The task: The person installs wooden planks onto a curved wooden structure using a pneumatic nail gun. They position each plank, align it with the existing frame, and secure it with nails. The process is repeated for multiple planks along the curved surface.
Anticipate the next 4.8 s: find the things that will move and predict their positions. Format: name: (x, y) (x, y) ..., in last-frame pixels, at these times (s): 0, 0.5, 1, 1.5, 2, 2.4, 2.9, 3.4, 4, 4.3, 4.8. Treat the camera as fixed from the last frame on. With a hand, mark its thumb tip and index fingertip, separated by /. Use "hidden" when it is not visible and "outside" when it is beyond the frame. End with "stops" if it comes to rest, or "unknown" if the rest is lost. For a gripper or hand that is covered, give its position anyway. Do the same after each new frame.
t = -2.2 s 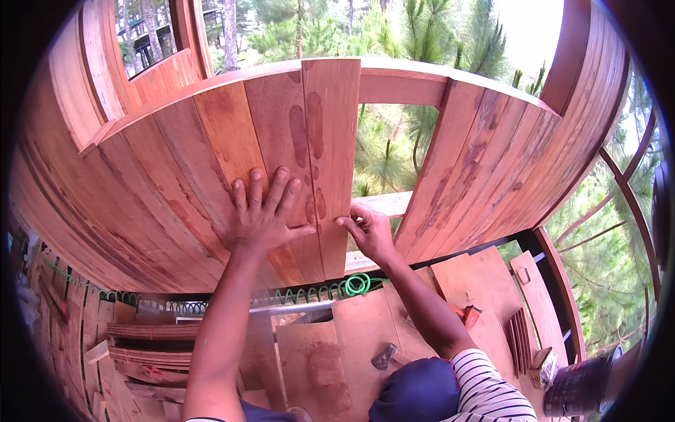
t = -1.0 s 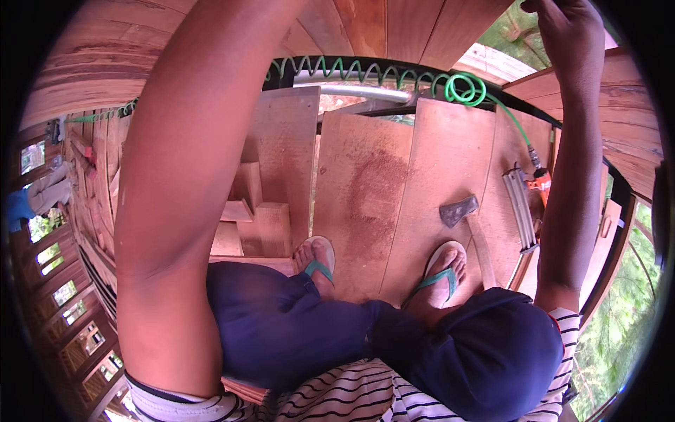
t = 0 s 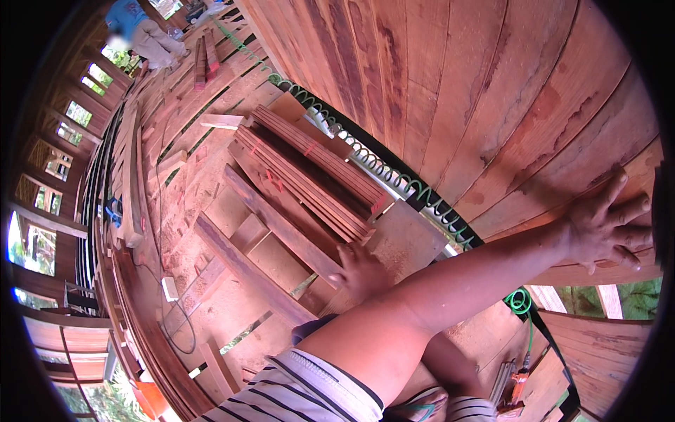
wooden plank with dark streaks: (283, 225) (299, 244) (322, 269) (493, 380) hidden hidden (634, 282) (621, 244) (623, 236) (623, 236) (626, 240)
left hand: (594, 265)/(637, 258) (589, 264)/(630, 261) (585, 267)/(637, 264) (581, 266)/(634, 261) (580, 257)/(630, 251) (579, 253)/(627, 244) unknown
right hand: (337, 279)/(346, 246) (369, 314)/(368, 295) (376, 334)/(378, 314) (510, 384)/(510, 371) outside (601, 360)/(605, 354) (595, 298)/(599, 289) (579, 278)/(573, 280) (579, 280)/(571, 284) (578, 280)/(572, 280) (581, 281)/(576, 279)

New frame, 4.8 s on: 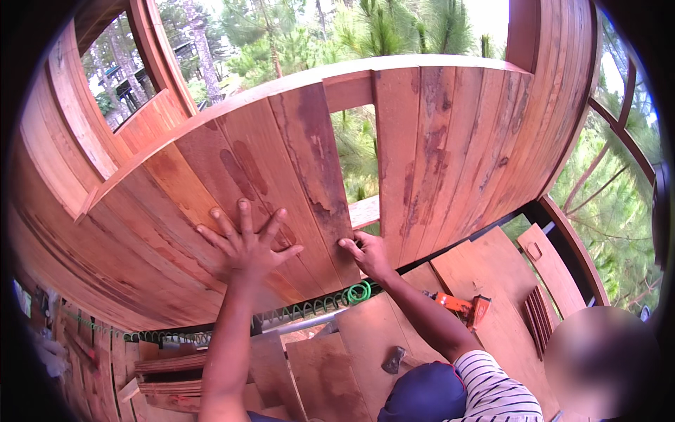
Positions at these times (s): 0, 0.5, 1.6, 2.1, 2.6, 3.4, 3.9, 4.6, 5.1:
wooden plank with dark streaks: (322, 181) (315, 182) (333, 202) (332, 205) (313, 228) (321, 218) (336, 217) (385, 181) (335, 217)
right hand: (341, 240)/(347, 240) (337, 238)/(344, 238) (339, 240)/(345, 245) (339, 241)/(356, 251) (335, 257)/(349, 263) (336, 253)/(353, 260) (336, 258)/(357, 259) (356, 247)/(363, 247) (334, 260)/(354, 261)

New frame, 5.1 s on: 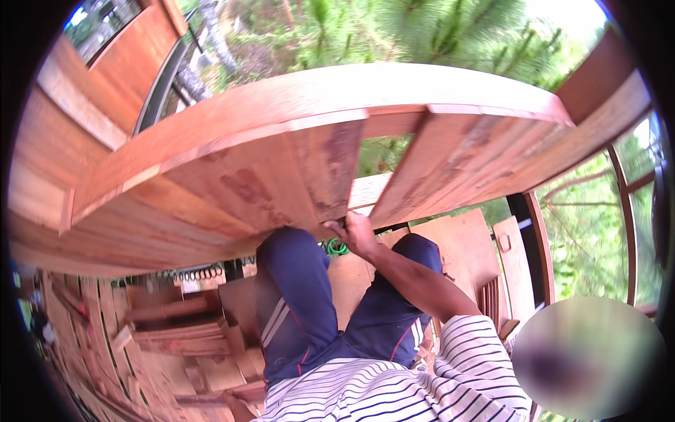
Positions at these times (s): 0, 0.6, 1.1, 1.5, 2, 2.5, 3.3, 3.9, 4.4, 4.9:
wooden plank with dark streaks: (332, 179) (312, 176) (298, 157) (304, 163) (312, 171) (296, 170) (329, 170) (286, 177) (293, 168) (323, 167)
plain reddish wooden plank: (221, 399) (111, 357) (416, 125) hidden outside outside hidden (588, 20) hidden hidden
left hand: (192, 342)/(181, 356) (135, 386)/(122, 338) (367, 295)/(375, 240) (491, 246)/(486, 75) unknown

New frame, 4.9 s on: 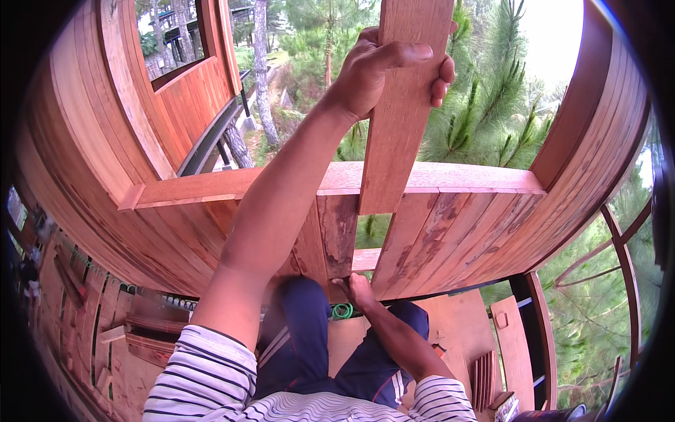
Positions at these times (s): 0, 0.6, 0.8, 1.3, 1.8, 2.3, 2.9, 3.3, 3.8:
wooden plank with dark streaks: (337, 237) (340, 244) (343, 241) (359, 245) (389, 234) (353, 245) (348, 240) (350, 239) (349, 245)
plain reddish wooden plank: (405, 90) (380, 88) (231, 130) (108, 305) outside (198, 410) (183, 397) stops
left hand: (429, 53)/(448, 42) (402, 23)/(421, 19) (219, 65)/(274, 45) (156, 358)/(145, 356) outside (214, 370)/(187, 374) (317, 243)/(271, 213) (316, 244)/(276, 216) (312, 245)/(275, 217)
right hand: (332, 280)/(349, 283) (335, 279)/(350, 281) (337, 280)/(350, 284) (340, 281)/(354, 284) (346, 281)/(360, 284) (336, 282)/(353, 289) (337, 279)/(338, 279) (330, 285)/(331, 279) (330, 285)/(331, 280)

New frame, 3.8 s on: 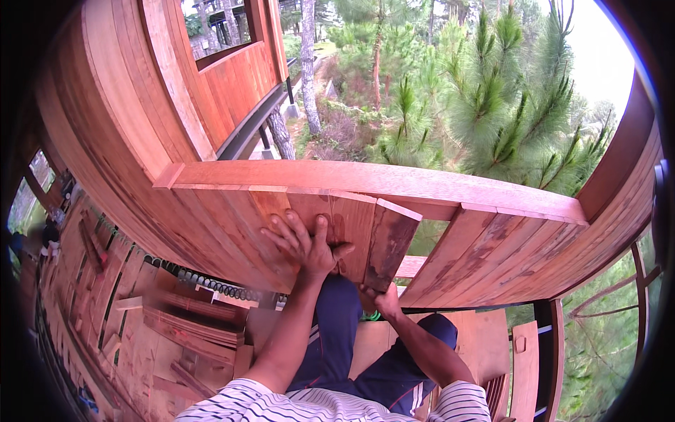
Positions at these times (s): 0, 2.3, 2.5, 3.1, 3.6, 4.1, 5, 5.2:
wooden plank with dark streaks: (387, 249) (452, 288) (423, 288) (407, 324) (242, 355) (241, 343) (276, 360) (276, 360)
light plank with small edge stains: (354, 234) (412, 292) (397, 293) (387, 335) (231, 352) (232, 352) (273, 371) (273, 371)
brown plank with oval stains: (314, 232) (319, 227) (321, 230) (338, 228) (325, 231) (314, 218) (305, 215) (324, 259)
left hand: (354, 248)/(321, 216) (351, 237)/(317, 213) (353, 239)/(316, 219) (365, 236)/(339, 213) (361, 236)/(337, 212) (349, 242)/(326, 212) (350, 232)/(312, 201) (348, 240)/(302, 206)
right hand: (362, 288)/(363, 282) (400, 348)/(397, 337) (417, 358)/(411, 341) (450, 355)/(432, 345) (315, 376)/(309, 368) (270, 367)/(260, 357) (325, 275)/(342, 268) (327, 276)/(339, 273)

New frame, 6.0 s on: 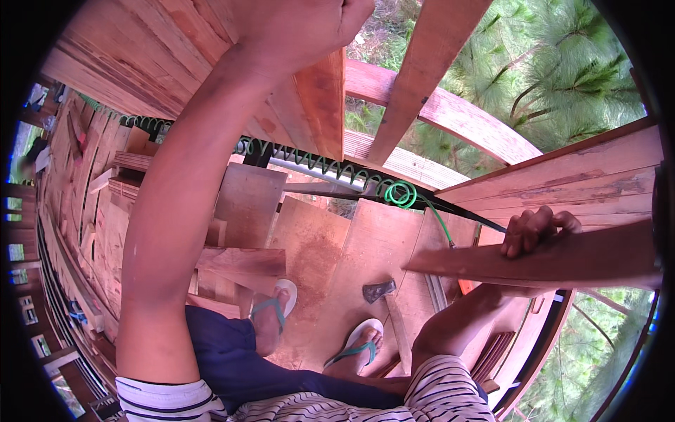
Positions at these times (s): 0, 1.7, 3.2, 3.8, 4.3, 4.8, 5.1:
brown plank with oval stains: (543, 264) (252, 276) hidden hidden hidden hidden hidden
orange pneumatic nail gun: (462, 287) (460, 290) (569, 271) (495, 236) (499, 248) (506, 253) (507, 229)
right hand: (546, 271)/(552, 215) (473, 282)/(463, 272) (485, 316)/(496, 311) (396, 285)/(406, 294) (404, 301)/(411, 302) (411, 295)/(423, 288) (431, 264)/(453, 250)

